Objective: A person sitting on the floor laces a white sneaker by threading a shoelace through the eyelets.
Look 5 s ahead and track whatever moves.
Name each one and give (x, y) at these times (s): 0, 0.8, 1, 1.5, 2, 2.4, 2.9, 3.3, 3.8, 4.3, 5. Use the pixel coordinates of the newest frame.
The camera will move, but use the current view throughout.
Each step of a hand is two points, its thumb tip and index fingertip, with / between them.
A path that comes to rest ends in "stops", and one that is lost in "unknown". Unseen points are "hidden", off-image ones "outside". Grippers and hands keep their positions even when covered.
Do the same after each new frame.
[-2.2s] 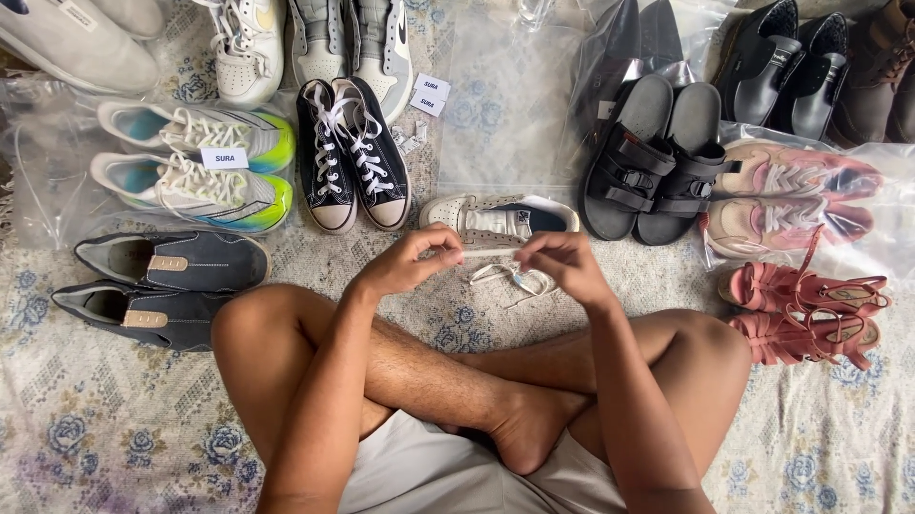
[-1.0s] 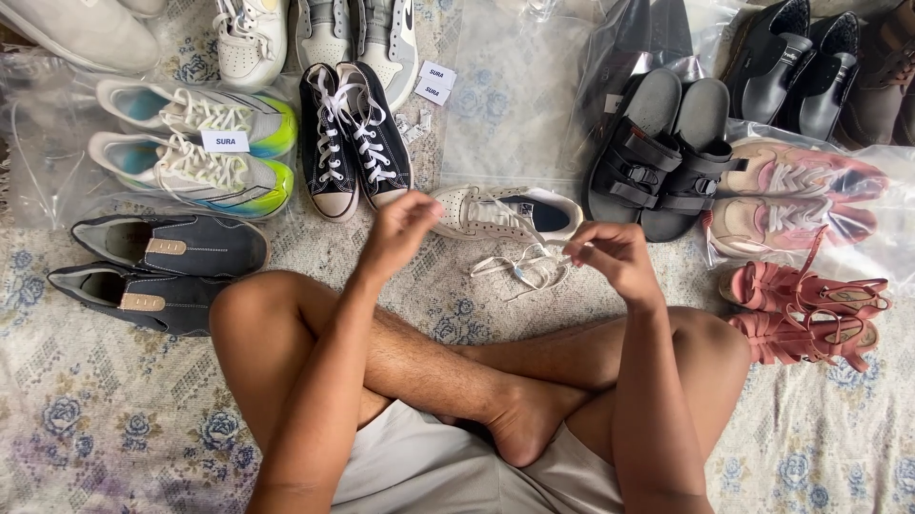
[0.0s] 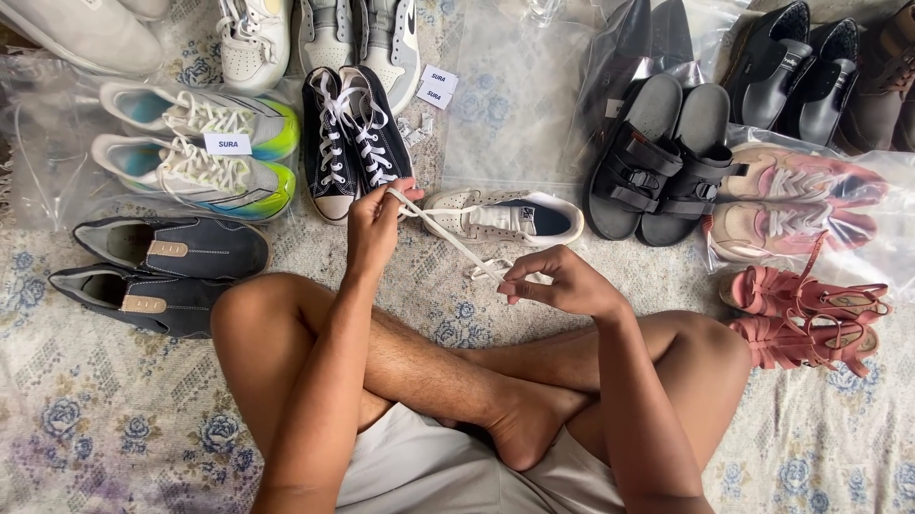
white shoelace: (455, 241) (483, 222) (506, 212) (563, 252) (517, 277) (482, 322) (488, 269) (495, 250) (496, 261) (492, 265) (543, 256)
left hand: (399, 187)/(415, 185) (466, 218)/(503, 241) (462, 222)/(498, 265) (461, 283)/(489, 300) (406, 295)/(424, 324) (360, 282)/(375, 309) (456, 238)/(487, 247) (498, 249)/(511, 259) (506, 285)/(482, 267) (492, 279)/(491, 266) (462, 281)/(465, 292)
right hand: (511, 291)/(505, 295) (522, 221)/(511, 155) (564, 198)/(551, 137) (678, 273)/(679, 189) (620, 286)/(631, 255) (557, 384)/(585, 368) (503, 281)/(521, 243) (488, 289)/(503, 242) (499, 255)/(491, 264) (491, 271)/(488, 280) (697, 202)/(678, 213)

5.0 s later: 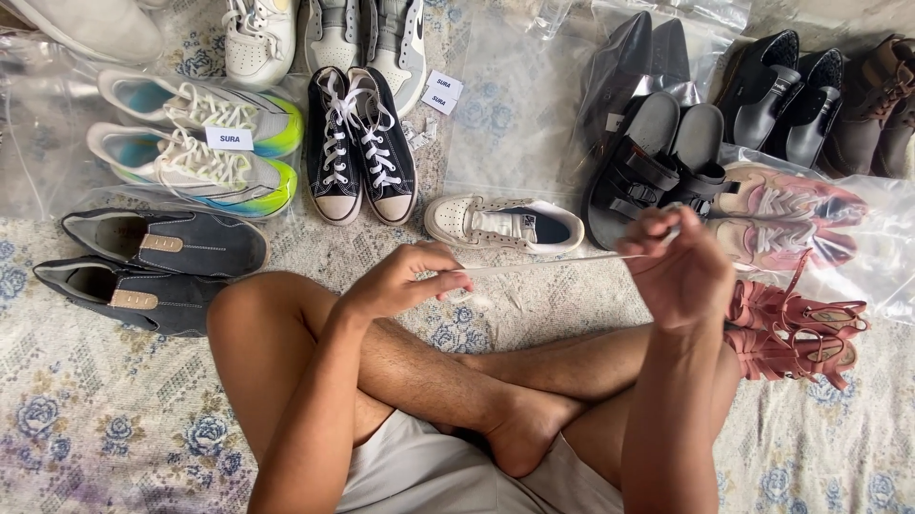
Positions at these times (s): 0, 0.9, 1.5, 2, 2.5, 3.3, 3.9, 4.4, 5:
white shoelace: (543, 260) (492, 274) (489, 286) (484, 292) (483, 284) (480, 290) (484, 290) (472, 268) (433, 238)
left hand: (463, 282)/(464, 294) (448, 242)/(462, 237) (459, 257)/(463, 253) (478, 273)/(480, 263) (470, 259)/(472, 250) (478, 264)/(479, 250) (479, 261)/(478, 254) (449, 233)/(450, 228) (306, 161)/(298, 156)
right hand: (692, 214)/(675, 223) (536, 284)/(531, 290) (497, 269)/(493, 272) (489, 263)/(479, 255) (491, 261)/(486, 257) (485, 262)/(482, 263) (479, 266)/(473, 285) (477, 273)/(469, 298) (526, 289)/(524, 319)

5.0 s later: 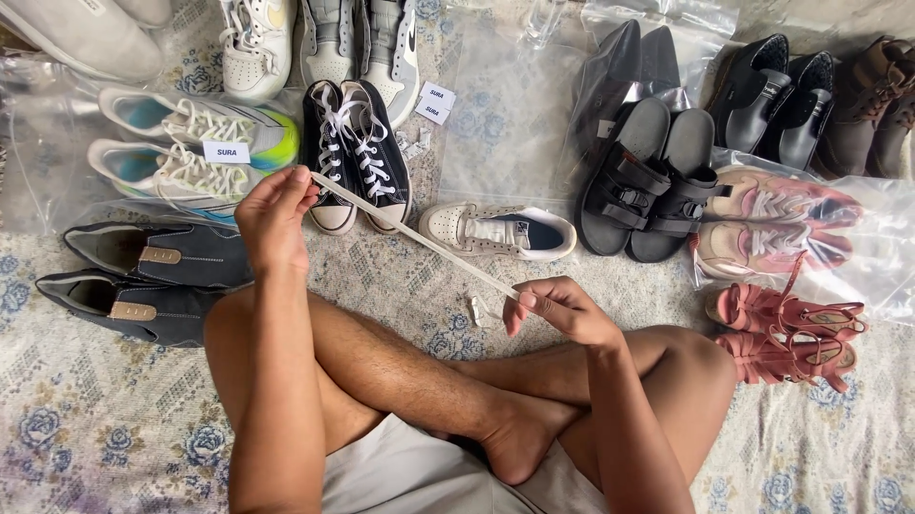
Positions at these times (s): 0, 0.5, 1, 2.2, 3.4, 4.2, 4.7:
white shoelace: (429, 246) (447, 266) (477, 286) (431, 240) (424, 221) (435, 228) (468, 307)
left hand: (304, 172)/(296, 168) (370, 204)/(367, 194) (462, 254)/(461, 251) (354, 176)/(346, 173) (252, 159)/(244, 161) (333, 187)/(332, 180) (489, 302)/(490, 301)
right hand: (521, 294)/(519, 324) (512, 292)/(505, 275) (462, 270)/(461, 278) (482, 282)/(478, 307) (555, 263)/(549, 283) (551, 259)/(543, 279) (491, 276)/(487, 294)

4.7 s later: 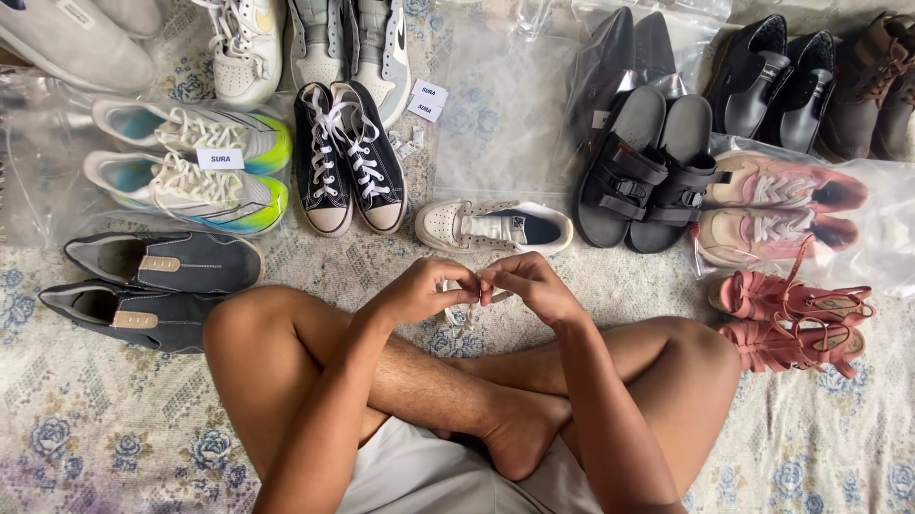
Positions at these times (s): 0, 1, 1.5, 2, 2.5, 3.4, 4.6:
white shoelace: (460, 307) (437, 237) (437, 238) (450, 247) (451, 264) (478, 267) (465, 256)
left hand: (482, 301)/(484, 300) (398, 218)/(402, 211) (397, 219)/(400, 213) (421, 240)/(423, 236) (433, 240)/(421, 212) (482, 279)/(478, 266) (469, 279)/(466, 277)
right hand: (483, 275)/(479, 293) (480, 266)/(474, 286) (482, 267)/(476, 287) (503, 261)/(497, 279) (497, 255)/(488, 267) (494, 248)/(466, 237) (481, 256)/(471, 270)

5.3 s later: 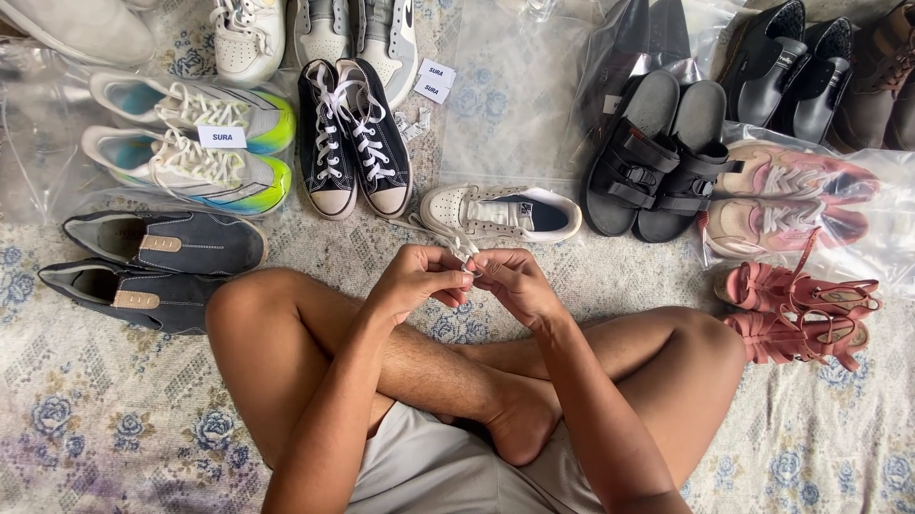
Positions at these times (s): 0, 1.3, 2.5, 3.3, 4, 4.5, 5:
white shoelace: (463, 251) (443, 259) (462, 274) (471, 272) (418, 261) (381, 201) (481, 245)
left hand: (470, 281)/(466, 273) (459, 305)/(445, 230) (476, 267)/(475, 246) (478, 293)/(473, 263) (319, 296)/(332, 290) (221, 229)/(229, 221) (445, 197)/(423, 216)
right hand: (477, 254)/(471, 271) (466, 275)/(460, 291) (469, 283)/(470, 262) (493, 266)/(491, 237) (522, 245)/(511, 234) (568, 175)/(559, 170) (564, 229)/(541, 253)

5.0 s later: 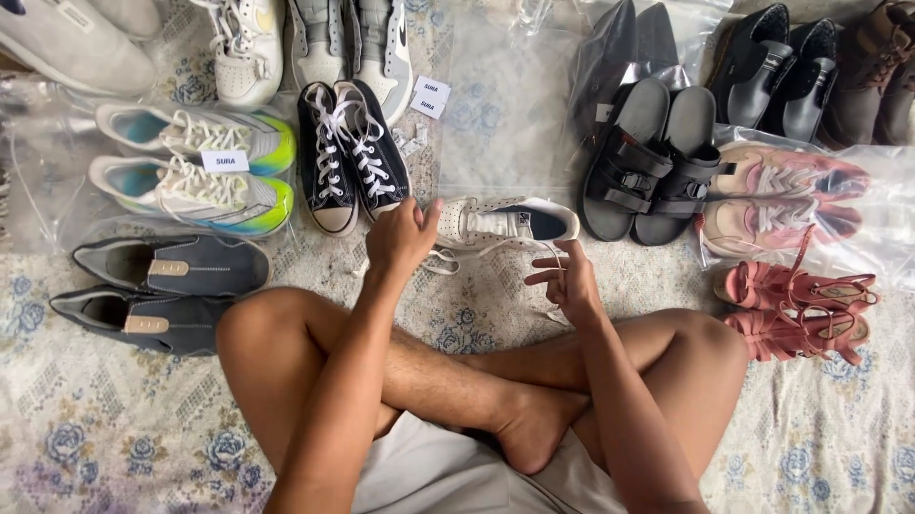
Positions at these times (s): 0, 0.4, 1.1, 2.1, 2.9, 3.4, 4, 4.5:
white shoelace: (479, 253) (490, 256) (430, 275) (463, 292) (451, 276) (465, 284) (454, 260) (444, 276)
left hand: (441, 206)/(420, 227) (453, 222)/(432, 229) (481, 278)/(464, 306) (475, 247)/(479, 243) (423, 234)/(393, 242) (461, 250)/(462, 252) (428, 224)/(432, 223) (424, 219)/(423, 216)
right hand: (560, 234)/(538, 258) (551, 239)/(549, 250) (516, 165)/(524, 187) (427, 208)/(426, 201) (501, 265)/(497, 265) (501, 267)/(497, 256) (498, 270)/(492, 251) (473, 280)/(468, 259)

